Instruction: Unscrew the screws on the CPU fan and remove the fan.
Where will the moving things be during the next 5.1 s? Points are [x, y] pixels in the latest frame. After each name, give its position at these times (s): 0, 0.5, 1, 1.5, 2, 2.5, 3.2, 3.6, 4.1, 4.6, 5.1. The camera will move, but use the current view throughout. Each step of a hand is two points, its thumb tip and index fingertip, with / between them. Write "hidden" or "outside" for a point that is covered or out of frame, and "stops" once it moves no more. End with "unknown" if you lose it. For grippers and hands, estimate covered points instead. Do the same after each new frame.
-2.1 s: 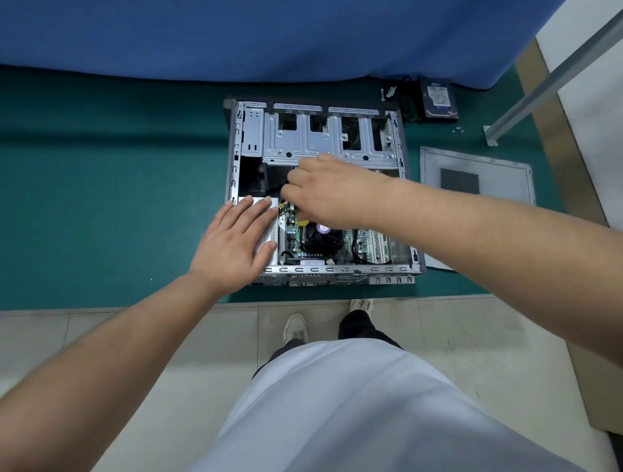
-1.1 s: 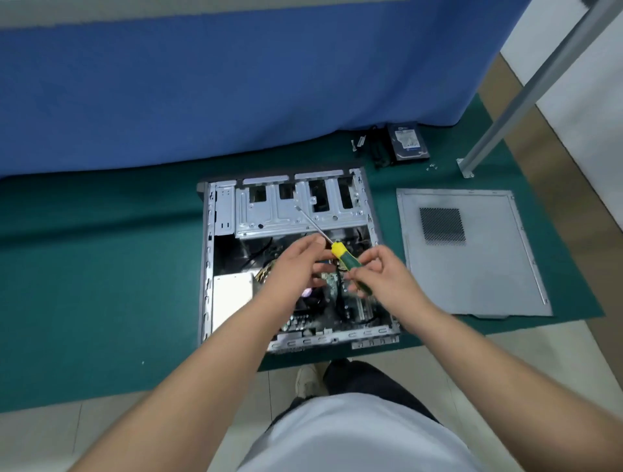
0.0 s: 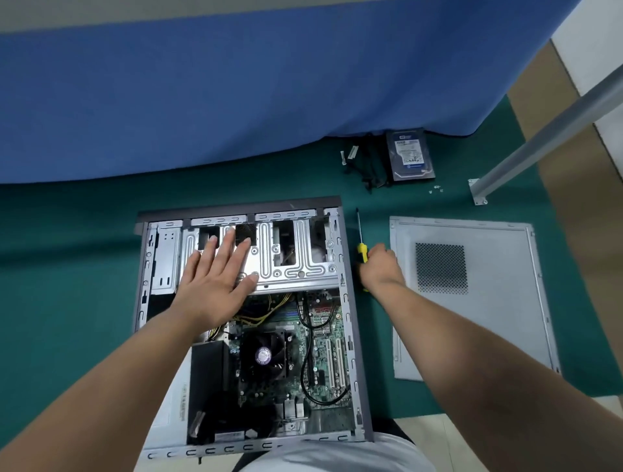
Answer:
yellow and green screwdriver: [363, 252] [356, 264] stops
black CPU fan with heatsink: [264, 355] [264, 355] [264, 355] [264, 355] hidden hidden hidden [252, 360] [269, 355] [264, 364] [203, 264]
left hand: [254, 272]/[246, 236] [231, 282]/[240, 254] [187, 313]/[198, 279] [181, 315]/[195, 280] [180, 316]/[196, 280] [177, 318]/[195, 280] [178, 318]/[196, 280] [192, 327]/[205, 293] [252, 380]/[255, 324] [255, 395]/[254, 331] [227, 288]/[207, 229]
right hand: [366, 266]/[372, 258] [364, 268]/[369, 256] [224, 344]/[219, 326] [234, 330]/[233, 329] [231, 333]/[233, 328] [235, 338]/[234, 327] [221, 338]/[227, 324] [243, 355]/[258, 312] [278, 384]/[274, 326] [276, 397]/[266, 337] [265, 293]/[288, 211]

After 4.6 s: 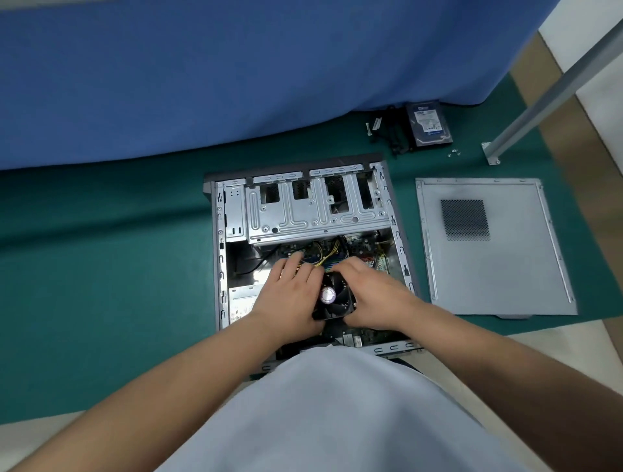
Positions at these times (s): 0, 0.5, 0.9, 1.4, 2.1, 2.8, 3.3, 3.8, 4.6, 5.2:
black CPU fan with heatsink: [331, 295] [323, 170] [319, 112] [319, 138] [317, 160] [329, 194] [341, 197] [352, 200] [380, 197] [429, 183]
left hand: [327, 319]/[319, 269] [348, 186]/[312, 155] [329, 104]/[312, 131] [326, 133]/[319, 154] [323, 160]/[295, 176] [353, 201]/[309, 181] [358, 230]/[326, 178] [368, 230]/[335, 178] [388, 223]/[359, 181] [398, 185]/[371, 184]
right hand: [346, 319]/[330, 272] [361, 203]/[374, 139] [330, 202]/[329, 194] [352, 210]/[346, 202] [331, 202]/[318, 194] [371, 153]/[374, 143] [353, 182]/[352, 174] [368, 194]/[361, 198] [391, 202]/[388, 189] [429, 182]/[425, 161]

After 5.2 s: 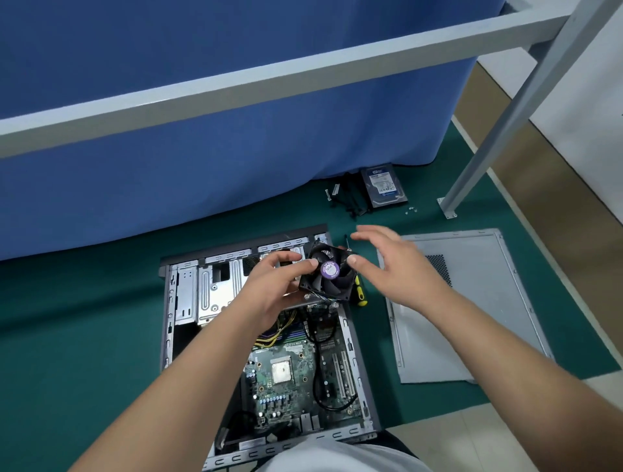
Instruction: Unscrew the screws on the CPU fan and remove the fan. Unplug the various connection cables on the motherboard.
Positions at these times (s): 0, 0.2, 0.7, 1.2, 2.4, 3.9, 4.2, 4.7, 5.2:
black CPU fan with heatsink: [330, 271] [340, 261] [368, 208] [381, 173] [379, 172] [363, 199] stops
left hand: [321, 265]/[305, 261] [330, 254]/[314, 251] [338, 203]/[329, 207] [298, 220]/[292, 229] [295, 227]/[284, 233] [225, 435]/[237, 427] [238, 443]/[244, 435] [237, 429]/[243, 429] [277, 366]/[276, 329]
right hand: [348, 260]/[351, 236] [341, 290]/[341, 237] [368, 230]/[370, 199] [377, 175]/[391, 173] [368, 174]/[394, 162] [274, 425]/[271, 427] [269, 437]/[269, 436] [281, 380]/[287, 367] [332, 304]/[320, 271]

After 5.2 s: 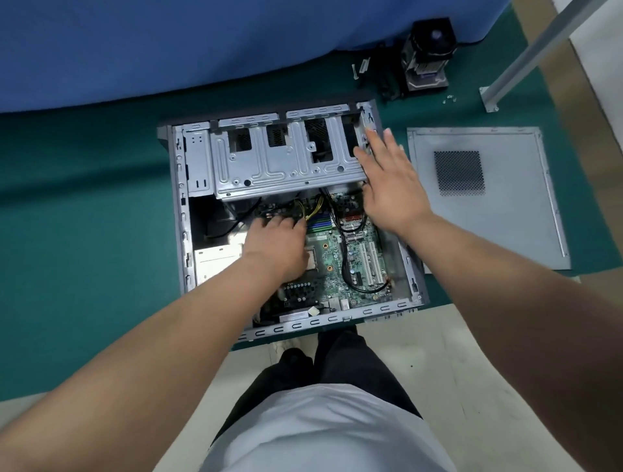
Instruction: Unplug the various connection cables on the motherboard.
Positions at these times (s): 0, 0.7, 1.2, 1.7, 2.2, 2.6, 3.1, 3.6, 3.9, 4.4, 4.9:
left hand: [307, 251]/[303, 215] [368, 284]/[372, 283] [379, 279]/[378, 282] [376, 283]/[381, 285] [376, 287]/[386, 282] [374, 290]/[378, 289] [377, 270]/[369, 274] [346, 246]/[351, 244] [343, 224]/[354, 216] [366, 210]/[360, 208] [363, 208]/[352, 211]
right hand: [374, 186]/[362, 147] [359, 194]/[359, 149] [327, 165]/[319, 134] [328, 162]/[323, 135] [328, 162]/[324, 136] [329, 163]/[324, 138] [331, 154]/[328, 121] [325, 147]/[330, 107] [322, 149]/[319, 103] stops

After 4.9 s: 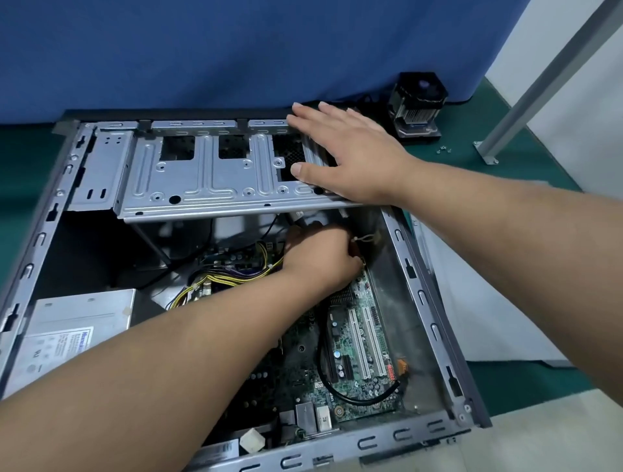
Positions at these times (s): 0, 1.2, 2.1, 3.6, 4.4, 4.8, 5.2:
black cable with white label: [200, 250] [200, 250] [200, 250] [200, 250] [200, 250] [200, 250] [238, 228]
left hand: [357, 258]/[340, 260] [360, 257]/[346, 258] [365, 258]/[353, 258] [345, 236]/[346, 222] [336, 239]/[346, 226] [347, 238]/[349, 226] [337, 280]/[342, 270]

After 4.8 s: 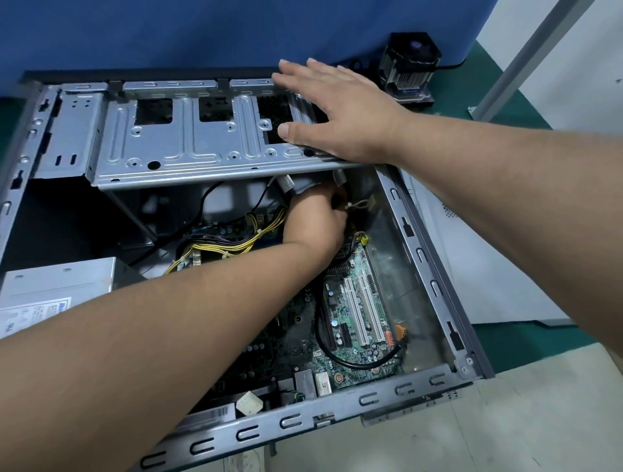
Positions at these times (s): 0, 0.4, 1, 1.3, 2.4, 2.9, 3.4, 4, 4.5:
black cable with white label: [202, 204] [218, 192] [181, 191] [181, 191] [239, 129] outside outside outside outside
left hand: [339, 207]/[340, 195] [330, 248]/[334, 238] [130, 235]/[136, 184] [127, 232]/[137, 178] [183, 237]/[185, 151] outside outside [16, 171]/[5, 170] [1, 159]/outside
right hand: [283, 124]/[278, 71] [282, 126]/[277, 73] [282, 124]/[282, 77] [324, 183]/[313, 169] [320, 153]/[291, 135] outside [325, 233]/[314, 222] [351, 277]/[336, 275] [360, 259]/[349, 265]

